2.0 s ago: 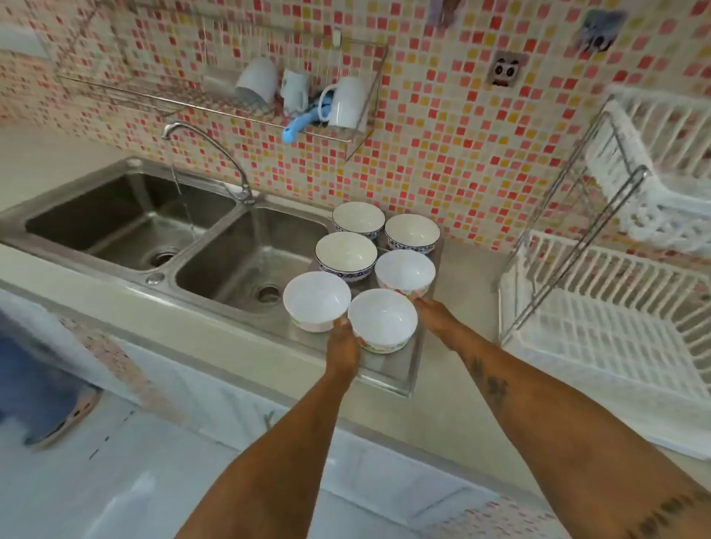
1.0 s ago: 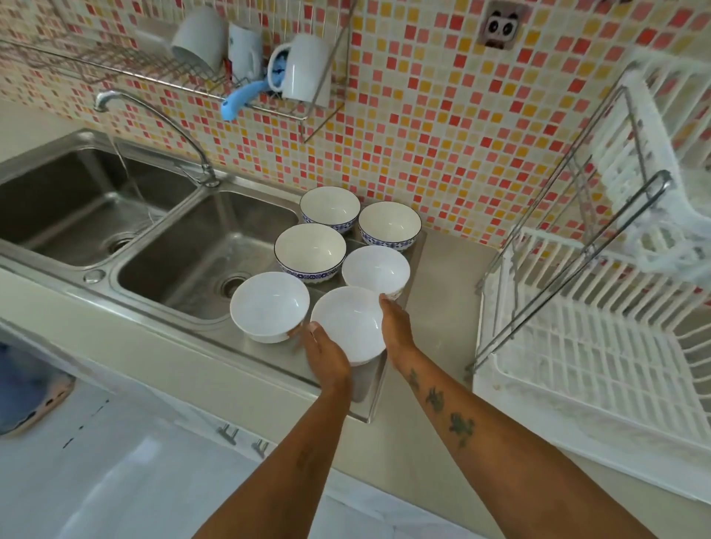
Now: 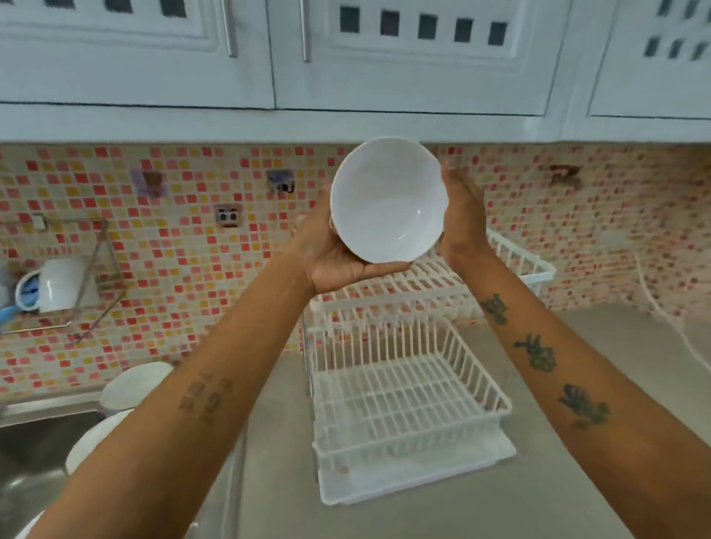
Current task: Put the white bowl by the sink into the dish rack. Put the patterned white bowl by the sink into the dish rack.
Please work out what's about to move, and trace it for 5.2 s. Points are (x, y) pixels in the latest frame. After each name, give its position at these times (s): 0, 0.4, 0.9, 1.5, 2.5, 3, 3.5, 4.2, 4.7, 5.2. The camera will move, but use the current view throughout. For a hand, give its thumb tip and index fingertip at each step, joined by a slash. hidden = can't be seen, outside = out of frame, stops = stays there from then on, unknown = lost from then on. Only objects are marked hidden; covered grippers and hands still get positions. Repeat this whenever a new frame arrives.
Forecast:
white bowl with colorful print: (389, 201) (469, 221) (476, 262) (473, 267) hidden hidden hidden hidden (474, 272) (474, 272)
white bowl with orange pattern: outside outside outside outside outside outside (64, 531) (78, 452) (252, 335) (450, 201)
left hand: (359, 186)/(396, 203) (468, 202)/(450, 215) (490, 271)/(458, 246) (479, 276)/(448, 249) (48, 327)/(84, 339) outside outside/(34, 526) (6, 463)/(38, 447) unknown
right hand: (441, 167)/(421, 171) (502, 187)/(492, 208) (485, 247)/(484, 251) (493, 254)/(489, 254) (147, 333)/(140, 338) (103, 476)/(106, 474) (100, 488)/(107, 495) (123, 407)/(130, 402) unknown

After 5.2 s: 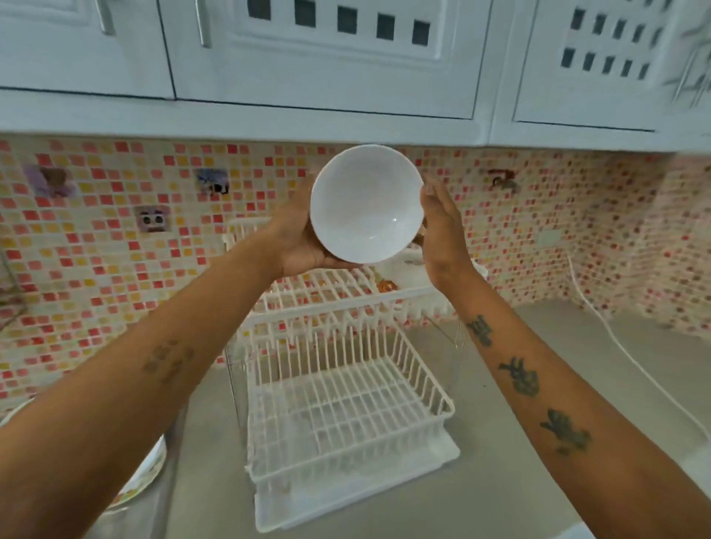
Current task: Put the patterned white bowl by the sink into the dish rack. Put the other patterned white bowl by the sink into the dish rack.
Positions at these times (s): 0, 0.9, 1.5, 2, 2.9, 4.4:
white bowl with orange pattern: (368, 204) (419, 244) (419, 257) (417, 265) (400, 269) (400, 269)
white patterned bowl: (140, 472) (140, 472) (140, 472) (140, 472) (140, 472) (118, 459)
left hand: (331, 187)/(356, 198) (424, 264)/(404, 226) (421, 276)/(401, 233) (414, 284)/(398, 248) (111, 234)/(130, 246) (86, 490)/(86, 478)
right hand: (424, 188)/(404, 181) (434, 216)/(439, 230) (437, 236)/(441, 252) (432, 247)/(426, 251) (183, 220)/(170, 217) (152, 445)/(155, 432)

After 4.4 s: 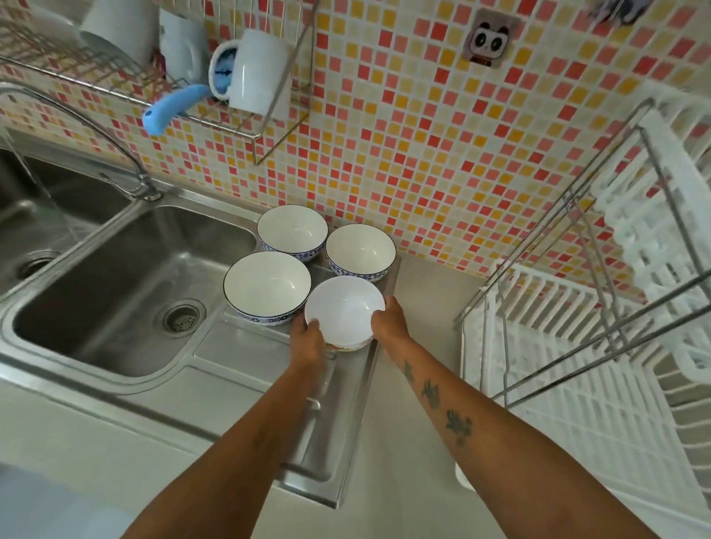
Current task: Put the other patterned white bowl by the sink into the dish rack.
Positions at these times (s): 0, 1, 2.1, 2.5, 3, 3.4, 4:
white patterned bowl: (344, 312) hidden outside outside outside outside outside
left hand: (316, 322)/(314, 308) outside outside outside outside outside outside/(616, 56)
right hand: (376, 320)/(375, 303) outside outside outside outside outside outside

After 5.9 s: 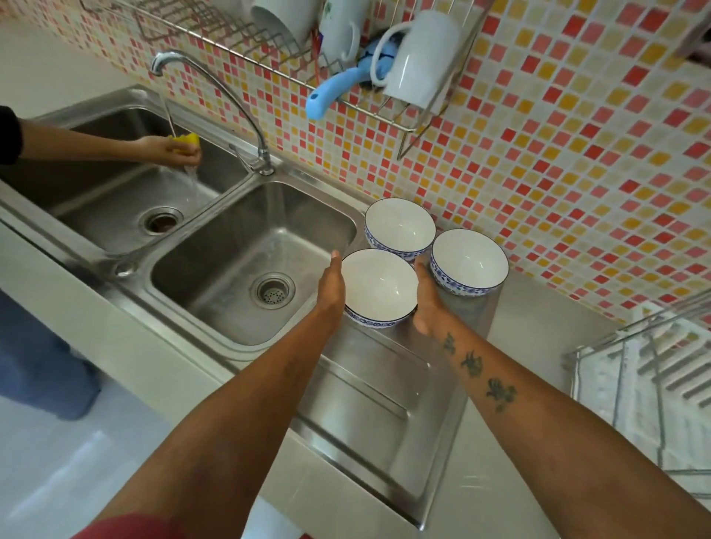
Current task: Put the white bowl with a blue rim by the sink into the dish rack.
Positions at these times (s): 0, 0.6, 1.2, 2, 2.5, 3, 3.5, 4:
white bowl with blue rim: (379, 287) (484, 230) hidden outside outside outside outside outside
left hand: (335, 251)/(355, 263) (410, 195)/(460, 209) unknown
right hand: (416, 256)/(393, 262) (623, 185)/(544, 188) unknown

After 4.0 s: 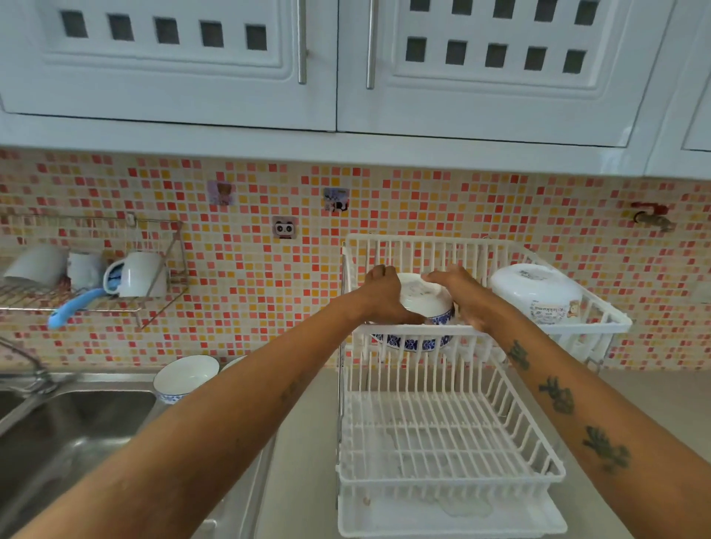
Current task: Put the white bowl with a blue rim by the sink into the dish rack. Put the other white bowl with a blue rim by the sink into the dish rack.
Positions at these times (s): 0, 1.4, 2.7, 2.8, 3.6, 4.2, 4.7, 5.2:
white bowl with blue rim: (418, 310) (413, 330) stops
white bowl with blue rim: (237, 371) (237, 371) (244, 342) (236, 323) (345, 227) (432, 260) (421, 276) (423, 290)
left hand: (426, 318)/(394, 269) (214, 373)/(221, 378) (230, 358)/(233, 348) (211, 322)/(229, 323) (304, 200)/(346, 220) (455, 293)/(405, 230) (436, 304)/(386, 250) (438, 316)/(384, 267)
right hand: (416, 271)/(434, 271) (246, 348)/(272, 360) (259, 365)/(271, 337) (258, 346)/(269, 315) (406, 215)/(395, 206) (461, 222)/(448, 243) (436, 247)/(422, 262) (432, 261)/(422, 279)

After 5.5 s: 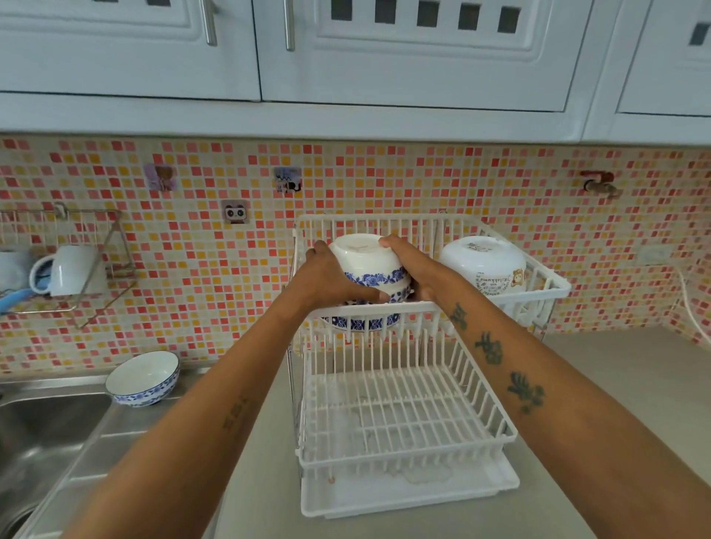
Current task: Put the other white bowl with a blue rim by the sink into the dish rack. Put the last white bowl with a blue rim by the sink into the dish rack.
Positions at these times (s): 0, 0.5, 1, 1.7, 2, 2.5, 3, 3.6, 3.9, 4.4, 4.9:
white bowl with blue rim: (369, 269) (368, 273) (369, 273) (329, 277) stops
white bowl with blue rim: (142, 378) (142, 378) (142, 378) (142, 378) (142, 378) (142, 378) (144, 374) (152, 376) (163, 349) (130, 272) (261, 210)
left hand: (382, 296)/(329, 248) (378, 295)/(330, 250) (375, 258)/(333, 248) (263, 229)/(261, 232) (137, 277)/(147, 283) (81, 374)/(88, 389) (125, 387)/(112, 390) (132, 393)/(122, 383) (143, 374)/(137, 359) (56, 269)/(114, 260) (174, 181)/(270, 211)
right hand: (378, 241)/(373, 258) (379, 247)/(373, 259) (380, 243)/(374, 257) (308, 200)/(302, 216) (157, 226)/(166, 237) (146, 342)/(153, 353) (151, 367)/(172, 372) (168, 388)/(180, 371) (180, 364)/(193, 340) (181, 291)/(172, 239) (315, 229)/(307, 171)

